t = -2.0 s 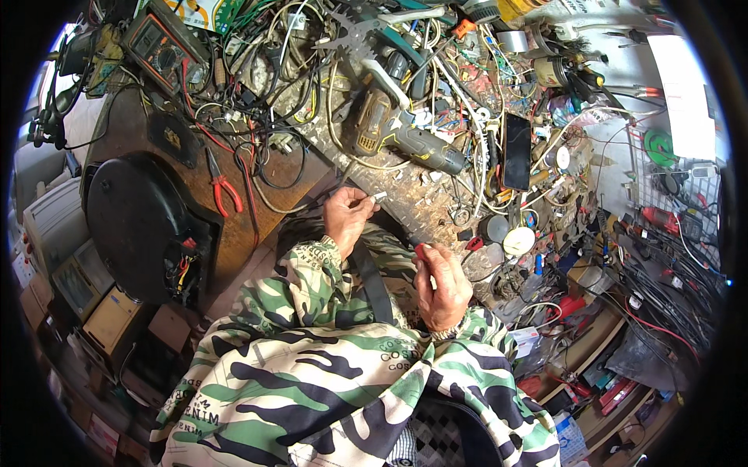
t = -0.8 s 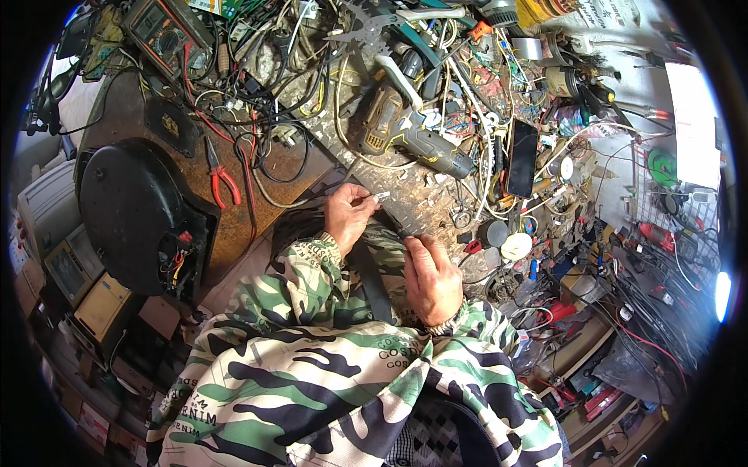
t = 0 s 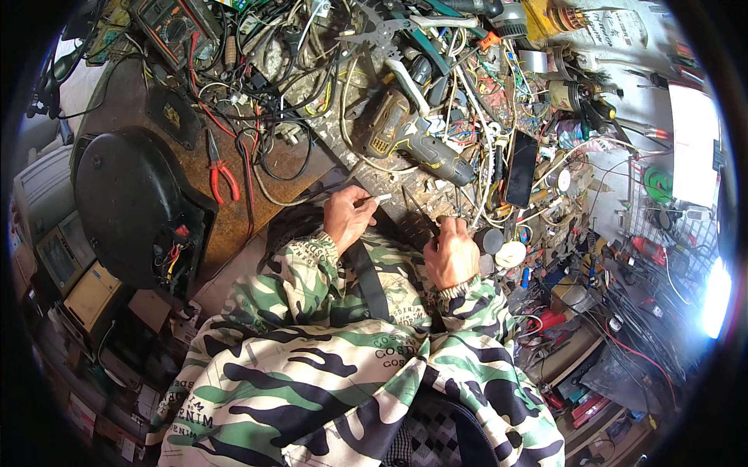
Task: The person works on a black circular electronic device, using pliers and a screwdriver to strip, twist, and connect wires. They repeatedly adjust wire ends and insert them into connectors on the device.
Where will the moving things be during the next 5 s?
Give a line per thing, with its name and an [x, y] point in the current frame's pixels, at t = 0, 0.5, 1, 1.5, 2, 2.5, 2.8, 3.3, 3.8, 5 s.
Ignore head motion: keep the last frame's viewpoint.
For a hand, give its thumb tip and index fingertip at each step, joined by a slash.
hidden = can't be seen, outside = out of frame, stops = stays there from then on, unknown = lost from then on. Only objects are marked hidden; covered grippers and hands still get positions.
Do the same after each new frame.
red and black screwdriver: [431, 226] [365, 198] [375, 244] [428, 223] [429, 213] [433, 200] [435, 191] [439, 176] [452, 152] [499, 108]
beige power cord with white-sleeved end: [380, 198] [377, 199] [374, 199] [373, 198] [370, 198] [368, 200] [350, 202] [366, 199] [367, 202] [367, 206]
yellow and gray cordless drill: [413, 139] [413, 139] [413, 139] [413, 139] [413, 139] [401, 146] [388, 91] [385, 71] stops
large gray-handled pliers: [383, 39] [383, 39] [383, 39] [383, 39] [383, 39] [383, 39] [381, 15] outside stops
green-handled cutters: [424, 47] [424, 47] [424, 47] [424, 47] [424, 47] [424, 47] [418, 28] [424, 31] stops
left hand: [375, 201]/[370, 203] [368, 203]/[360, 200] [370, 202]/[363, 206] [368, 199]/[363, 204] [366, 199]/[361, 204] [363, 201]/[359, 205] [354, 199]/[353, 204] [363, 201]/[358, 206] [363, 204]/[358, 210] [362, 209]/[356, 213]
right hand: [433, 240]/[443, 226] [381, 202]/[380, 181] [388, 250]/[388, 234] [430, 230]/[435, 216] [430, 215]/[443, 197] [415, 194]/[437, 184] [393, 152]/[410, 151] [437, 177]/[439, 175] [452, 163]/[457, 157] [486, 113]/[487, 107]

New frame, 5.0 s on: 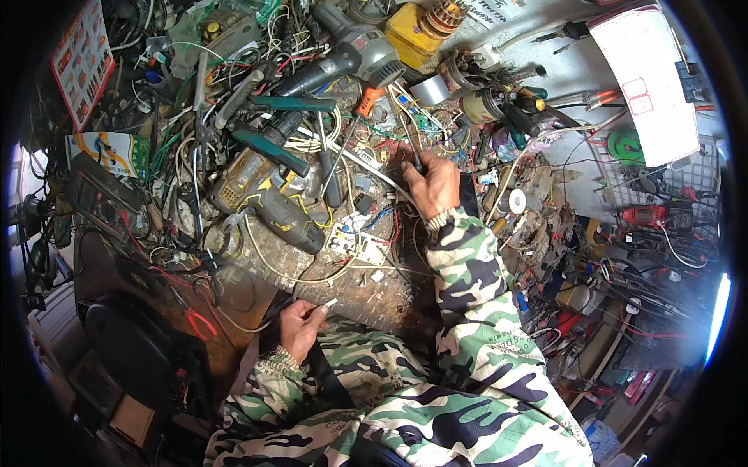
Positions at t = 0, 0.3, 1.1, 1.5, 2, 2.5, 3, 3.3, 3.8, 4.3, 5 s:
red and black screwdriver: [417, 161] [399, 161] [377, 254] [366, 298] [353, 294] [346, 297] [345, 298] [346, 292] [348, 285] [345, 283] [334, 272]
beige power cord with white-sleeved end: [328, 304] [331, 305] [343, 295] [338, 295] [334, 299] [332, 300] [333, 299] [332, 296] stops
left hand: [324, 308]/[322, 312] [326, 308]/[324, 312] [336, 300]/[333, 302] [333, 298]/[332, 303] [331, 303]/[331, 304] [331, 304]/[332, 306] [330, 304]/[327, 305] [327, 306]/[323, 297] [330, 302]/[328, 294] stops
right hand: [404, 174]/[405, 165] [399, 168]/[398, 151] [394, 257]/[396, 258] [351, 303]/[351, 301] [344, 303]/[346, 299] [341, 304]/[345, 298] [338, 303]/[344, 296] [338, 301]/[346, 299] [337, 296]/[345, 299] [336, 297]/[346, 299] [305, 253]/[300, 231]

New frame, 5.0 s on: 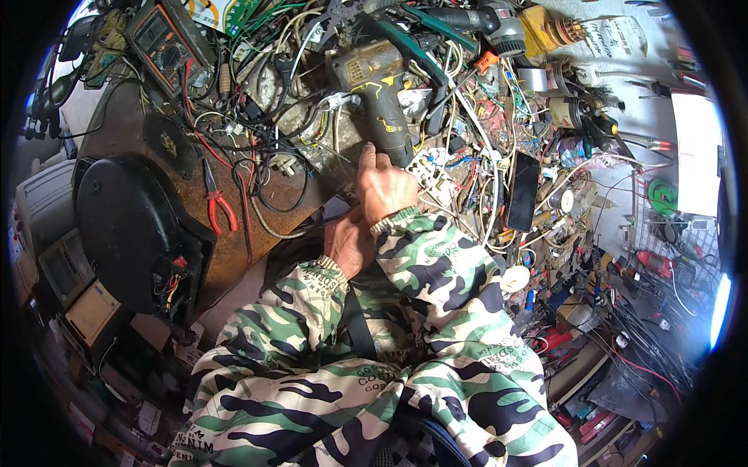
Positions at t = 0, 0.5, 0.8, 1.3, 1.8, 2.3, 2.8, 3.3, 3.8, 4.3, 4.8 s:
red and black screwdriver: [396, 201] [397, 186] [415, 236] [432, 226] [413, 224] [416, 225] [406, 228] [408, 226] [408, 226] [408, 213] [412, 208]
right hand: [372, 172]/[375, 150] [377, 183]/[382, 179] [405, 216]/[402, 210] [401, 221]/[401, 218] [390, 221]/[389, 217] [393, 220]/[391, 216] [389, 227]/[391, 224] [391, 227]/[392, 223] [390, 224]/[393, 223] stops

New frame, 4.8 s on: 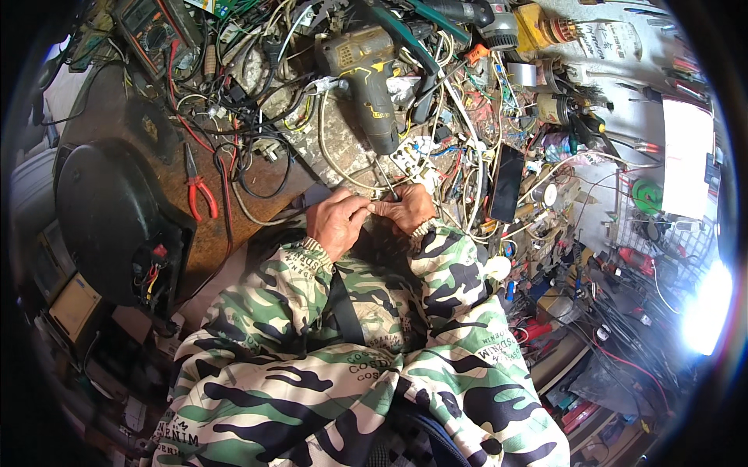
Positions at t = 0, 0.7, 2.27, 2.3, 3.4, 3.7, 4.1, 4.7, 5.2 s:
red and black screwdriver: [394, 195] [395, 193] [398, 230] [398, 230] [388, 230] [390, 231] stops
right hand: [369, 207]/[380, 210] [368, 206]/[380, 211] [405, 246]/[408, 233] [405, 247]/[407, 234] [387, 247]/[396, 235] [392, 251]/[400, 239] [387, 241]/[398, 239] [387, 243]/[398, 233] [393, 250]/[405, 241]

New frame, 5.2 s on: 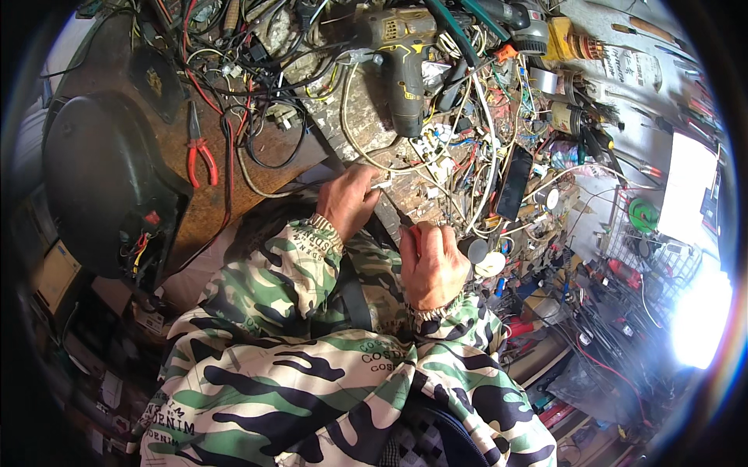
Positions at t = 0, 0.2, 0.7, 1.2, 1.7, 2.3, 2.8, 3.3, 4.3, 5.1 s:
red and black screwdriver: [406, 219] [403, 220] [401, 225] [429, 206] [402, 186] [418, 243] [408, 245] [405, 243] [390, 235] [392, 235]
beige power cord with white-sleeved end: [382, 184] [380, 184] [382, 190] [372, 197] [367, 206] [366, 192] [367, 193] stops
left hand: [374, 193]/[375, 173] [374, 194]/[374, 178] [372, 194]/[374, 185] [360, 205]/[354, 201] [362, 211]/[361, 203] [362, 197]/[356, 199] stops
right hand: [406, 235]/[419, 226] [406, 238]/[416, 221] [403, 239]/[416, 230] [436, 222]/[431, 209] [384, 200]/[391, 208] [418, 257]/[428, 241] [406, 256]/[415, 240] [405, 255]/[413, 240] [383, 252]/[394, 239] [389, 248]/[400, 237]

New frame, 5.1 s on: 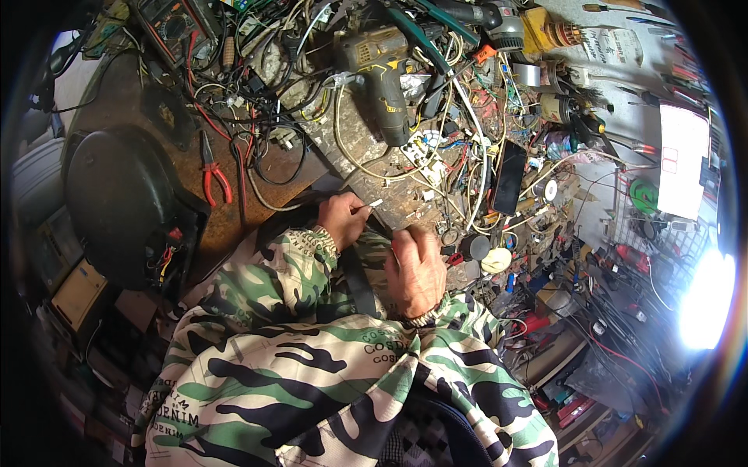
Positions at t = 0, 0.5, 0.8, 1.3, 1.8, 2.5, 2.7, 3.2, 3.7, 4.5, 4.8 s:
red and black screwdriver: [389, 237] [402, 224] [400, 238] [405, 247] [399, 244] [400, 243] [398, 243] [395, 242] stops
right hand: [388, 249]/[396, 239] [421, 231]/[409, 217] [385, 234]/[399, 214] [407, 258]/[417, 247] [400, 253]/[409, 242] [402, 253]/[409, 242] [400, 254]/[406, 243] [395, 252]/[402, 242] [389, 254]/[400, 242] [389, 247]/[398, 241] [392, 254]/[403, 236]

